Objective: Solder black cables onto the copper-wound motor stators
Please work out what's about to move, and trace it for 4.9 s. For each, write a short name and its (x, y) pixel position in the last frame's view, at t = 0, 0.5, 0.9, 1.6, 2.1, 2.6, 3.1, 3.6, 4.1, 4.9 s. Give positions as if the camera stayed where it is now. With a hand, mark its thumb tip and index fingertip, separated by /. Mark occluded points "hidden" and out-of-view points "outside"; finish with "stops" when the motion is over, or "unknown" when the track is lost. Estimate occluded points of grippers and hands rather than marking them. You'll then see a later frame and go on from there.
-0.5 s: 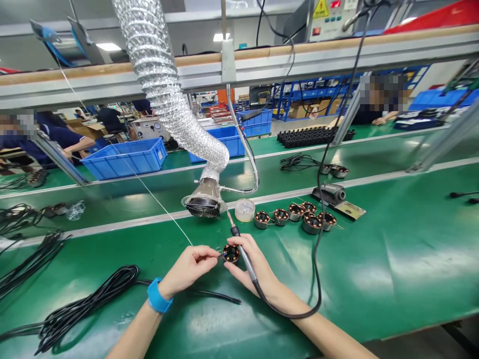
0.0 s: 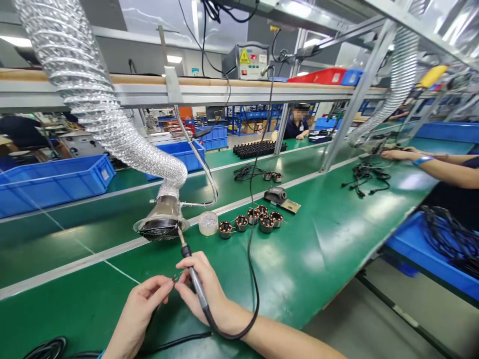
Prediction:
grey soldering iron: (195, 278) (188, 293) (194, 282) (194, 281) (220, 270) (217, 279) (219, 273) (219, 276) (193, 276) (197, 277)
copper-wound motor stator: (185, 276) (196, 268) hidden hidden (189, 270) (189, 270) (189, 270) (189, 270) (185, 272) (185, 274)
black cable: (166, 287) (163, 307) (168, 293) (170, 290) (170, 280) (170, 278) (170, 278) (171, 277) (172, 282) (171, 282)
left hand: (174, 282)/(172, 292) (189, 302)/(197, 299) (183, 288)/(184, 299) (177, 282)/(178, 291) (175, 272)/(176, 279) (175, 271)/(176, 279) (174, 272)/(175, 279) (175, 272)/(176, 279) (177, 275)/(177, 283) (177, 273)/(176, 284)
right hand: (181, 288)/(178, 269) (177, 301)/(164, 291) (184, 283)/(173, 274) (185, 280)/(175, 271) (201, 261)/(193, 265) (198, 271)/(189, 281) (203, 266)/(194, 276) (203, 269)/(194, 279) (186, 273)/(173, 262) (189, 271)/(178, 260)

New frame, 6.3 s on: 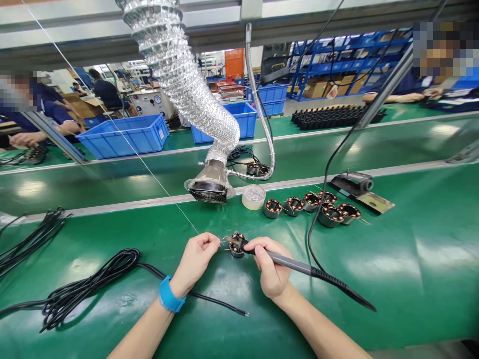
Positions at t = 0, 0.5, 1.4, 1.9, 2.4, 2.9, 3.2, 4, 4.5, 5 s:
grey soldering iron: (278, 259) (272, 263) (235, 258) (237, 259) (272, 274) (277, 288) (277, 288) (282, 285) stops
black cable: (216, 243) (216, 244) (212, 251) (216, 249) (217, 253) (217, 252) (217, 252) (218, 252) (217, 252) (215, 248)
left hand: (223, 239)/(219, 250) (223, 239)/(219, 249) (222, 249)/(221, 251) (223, 243)/(221, 252) (226, 248)/(222, 258) (225, 248)/(223, 257) (225, 248)/(223, 258) (225, 248)/(222, 258) (223, 253)/(217, 255) (223, 243)/(219, 254)
right hand: (258, 245)/(245, 250) (248, 246)/(237, 247) (230, 251)/(214, 237) (231, 253)/(217, 239) (253, 251)/(242, 256) (259, 265)/(246, 282) (259, 264)/(246, 281) (266, 260)/(249, 275) stops

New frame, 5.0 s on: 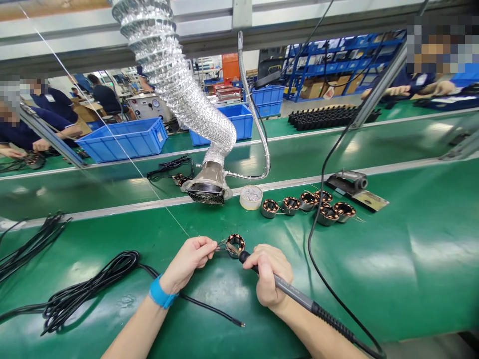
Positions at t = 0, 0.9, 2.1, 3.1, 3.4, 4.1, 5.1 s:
grey soldering iron: (278, 281) (236, 258) (278, 215) (260, 267) (250, 260) stops
copper-wound motor stator: (269, 208) (269, 208) (271, 208) (234, 258) (231, 259) (230, 259) (234, 255)
black cable: (213, 248) (215, 255) (195, 233) stops
left hand: (221, 243)/(216, 253) (224, 249)/(222, 262) (227, 257)/(231, 260) (226, 253)/(224, 262) (220, 256)/(214, 265) (223, 256)/(218, 266) (227, 247)/(229, 266)
right hand: (263, 258)/(247, 271) (227, 253)/(216, 241) (273, 210)/(269, 203) (249, 259)/(241, 250) (238, 269)/(232, 248) (234, 269)/(231, 254) (238, 267)/(234, 253)

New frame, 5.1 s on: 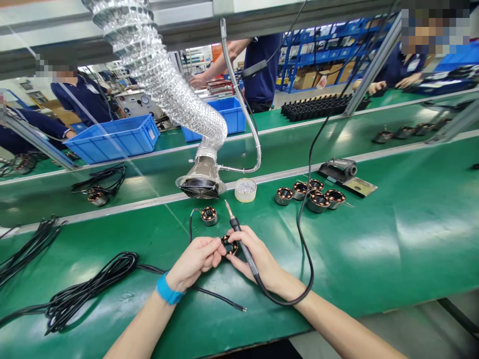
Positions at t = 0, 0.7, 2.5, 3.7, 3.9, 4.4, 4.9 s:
grey soldering iron: (245, 250) (254, 242) (233, 258) (259, 249) (256, 249) (259, 249) (261, 251)
copper-wound motor stator: (229, 245) (236, 239) hidden (226, 241) stops
black cable: (222, 298) (226, 268) hidden (211, 236) stops
left hand: (221, 238)/(224, 256) (231, 271)/(228, 272) (227, 261)/(225, 264) (215, 230)/(215, 237) stops
right hand: (233, 257)/(228, 244) (239, 247)/(238, 234) (219, 256)/(214, 249) (242, 237)/(231, 237) (239, 239)/(229, 239) (242, 238)/(230, 238) (244, 240)/(232, 241)

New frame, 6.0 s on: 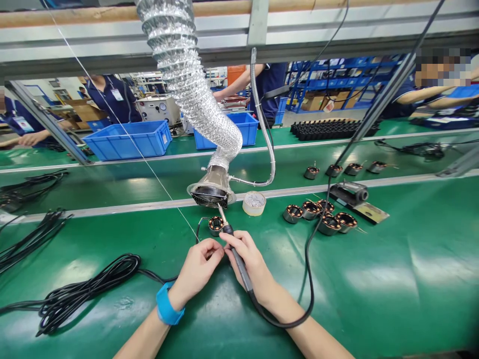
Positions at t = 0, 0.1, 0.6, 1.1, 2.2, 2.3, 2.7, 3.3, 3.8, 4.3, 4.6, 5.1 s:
grey soldering iron: (238, 258) (239, 259) (247, 261) (279, 272) (281, 269) (279, 268) (283, 271) (284, 271) (276, 269) (239, 264) (239, 267) (240, 269)
right hand: (232, 253)/(221, 234) (233, 254)/(222, 235) (238, 249)/(231, 232) (256, 259)/(248, 261) (257, 258)/(248, 259) (256, 257)/(247, 259) (258, 258)/(249, 258) (259, 258)/(250, 259) (252, 254)/(245, 248) (231, 255)/(222, 237) (231, 258)/(220, 241) (234, 258)/(222, 241)

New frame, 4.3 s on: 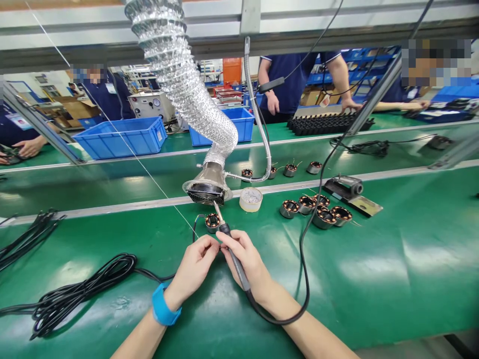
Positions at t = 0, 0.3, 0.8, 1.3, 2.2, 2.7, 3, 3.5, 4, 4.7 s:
grey soldering iron: (236, 260) (235, 264) (237, 265) (244, 262) (248, 258) (283, 295) (279, 297) (282, 294) (285, 292) (287, 291)
right hand: (228, 252)/(218, 234) (228, 255)/(216, 238) (231, 255)/(218, 238) (233, 255)/(226, 236) (234, 252)/(231, 232) (260, 273)/(249, 276) (255, 275)/(244, 279) (257, 272)/(245, 275) (259, 269)/(248, 273) (262, 268)/(249, 271)

